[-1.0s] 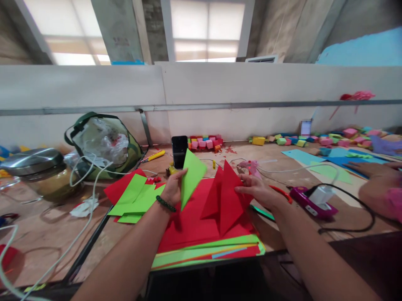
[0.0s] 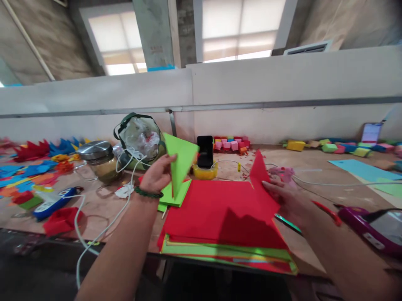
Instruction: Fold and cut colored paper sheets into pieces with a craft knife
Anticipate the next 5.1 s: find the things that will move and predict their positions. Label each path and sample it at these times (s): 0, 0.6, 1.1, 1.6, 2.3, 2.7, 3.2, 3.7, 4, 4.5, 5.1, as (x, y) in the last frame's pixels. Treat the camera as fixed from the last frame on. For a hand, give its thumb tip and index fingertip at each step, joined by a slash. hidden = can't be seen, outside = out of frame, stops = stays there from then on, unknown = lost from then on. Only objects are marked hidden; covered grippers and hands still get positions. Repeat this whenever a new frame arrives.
folded green paper triangle: (180, 159) (175, 194) (215, 180) (214, 182) (229, 195) (219, 194) (219, 190) (224, 172) (228, 169) hidden hidden
folded red paper triangle: (261, 180) (214, 208) (234, 191) (251, 189) (243, 192) (245, 185) (272, 177) (232, 197) (233, 194) (250, 182) (277, 197)
folded green paper piece: (177, 195) (169, 199) hidden hidden hidden hidden hidden hidden hidden hidden hidden
left hand: (183, 157)/(183, 154) (181, 173)/(182, 176) (225, 182)/(224, 179) (216, 176)/(214, 175) (229, 188)/(229, 184) (219, 180)/(220, 185) (217, 185)/(220, 180) (235, 189)/(234, 184) (237, 191)/(235, 182) (232, 186)/(229, 186) (229, 257)/(228, 213)
right hand: (257, 184)/(257, 182) (227, 199)/(222, 195) (241, 184)/(237, 180) (253, 184)/(253, 181) (243, 191)/(241, 184) (247, 190)/(246, 181) (276, 171)/(273, 166) (235, 193)/(236, 190) (235, 193)/(237, 184) (262, 182)/(257, 173) (275, 207)/(266, 189)

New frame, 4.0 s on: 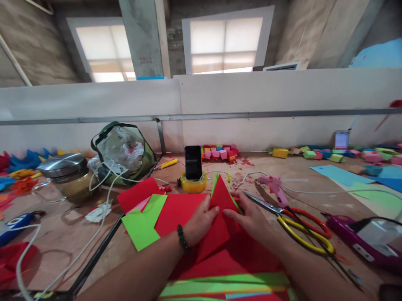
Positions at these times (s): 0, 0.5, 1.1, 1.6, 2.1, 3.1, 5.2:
folded red paper triangle: (221, 213) (236, 198) (265, 212) (272, 211) stops
large red paper sheet: (204, 249) (204, 249) (204, 249) (204, 249) (220, 233) (204, 221) (195, 249)
left hand: (225, 208)/(223, 196) (220, 202)/(217, 201) (219, 293)/(217, 232) (215, 284)/(213, 240) (219, 280)/(213, 240) (207, 244)/(208, 253) outside/(233, 278)
right hand: (223, 209)/(225, 198) (250, 196)/(245, 185) (265, 221)/(255, 201) (272, 267)/(253, 258) (269, 241)/(257, 235) (247, 295)/outside unknown

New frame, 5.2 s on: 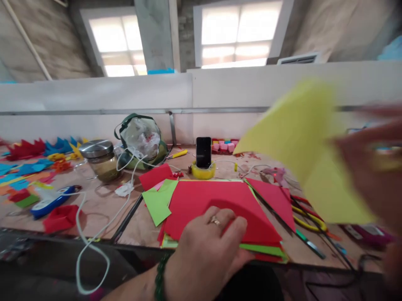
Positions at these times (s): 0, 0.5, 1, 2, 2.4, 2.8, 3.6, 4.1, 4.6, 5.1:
pale yellow paper sheet: hidden (239, 218) (235, 212) (230, 216) (230, 216) (229, 216) (232, 213) (234, 213) (235, 213) (227, 214)
large red paper sheet: (214, 205) (196, 184) stops
left hand: (245, 250)/(240, 228) (211, 240)/(223, 237) (219, 226)/(217, 235) (207, 209)/(199, 214) (205, 211)/(199, 214) (205, 210)/(199, 214) (205, 209)/(196, 216) (209, 200)/(197, 189) unknown

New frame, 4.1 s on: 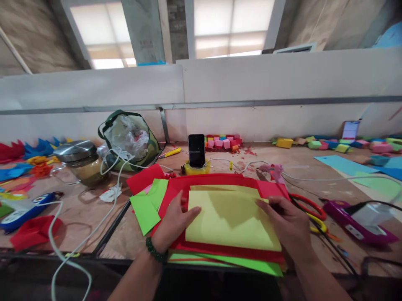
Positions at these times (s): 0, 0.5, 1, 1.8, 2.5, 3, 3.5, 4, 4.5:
pale yellow paper sheet: (229, 217) (229, 217) (221, 219) (223, 223) (228, 214) (230, 225) (234, 232) (234, 239) (237, 239)
right hand: (257, 201)/(263, 204) (258, 201)/(264, 207) (251, 208)/(255, 201) (253, 219)/(255, 226) (259, 210)/(254, 205) (263, 207)/(256, 204) (267, 208)/(260, 211) stops

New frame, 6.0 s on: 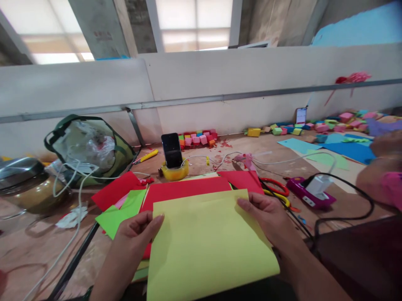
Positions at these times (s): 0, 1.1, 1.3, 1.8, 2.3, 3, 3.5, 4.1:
pale yellow paper sheet: (206, 242) (197, 209) (197, 210) (199, 210) (197, 213) (196, 212) (195, 211) (197, 209)
left hand: (166, 217)/(157, 233) (169, 195)/(163, 200) (169, 196)/(166, 197) (187, 200)/(189, 202) (195, 211)/(199, 197) (200, 228)/(200, 196) (198, 227)/(204, 201) (197, 216)/(203, 201)
right hand: (236, 200)/(231, 199) (213, 190)/(223, 195) (214, 192)/(220, 192) (214, 191)/(213, 191) (200, 209)/(201, 197) (202, 238)/(196, 207) (205, 222)/(198, 224) (212, 242)/(197, 241)

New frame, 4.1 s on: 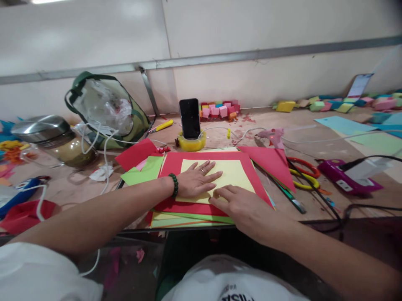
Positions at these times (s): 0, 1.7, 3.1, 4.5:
left hand: (216, 186)/(222, 173) (216, 190)/(223, 174) (200, 225)/(206, 210) (201, 228)/(199, 204)
right hand: (231, 210)/(215, 207) (224, 196)/(214, 195) (243, 216)/(230, 209) (231, 210)/(222, 210)

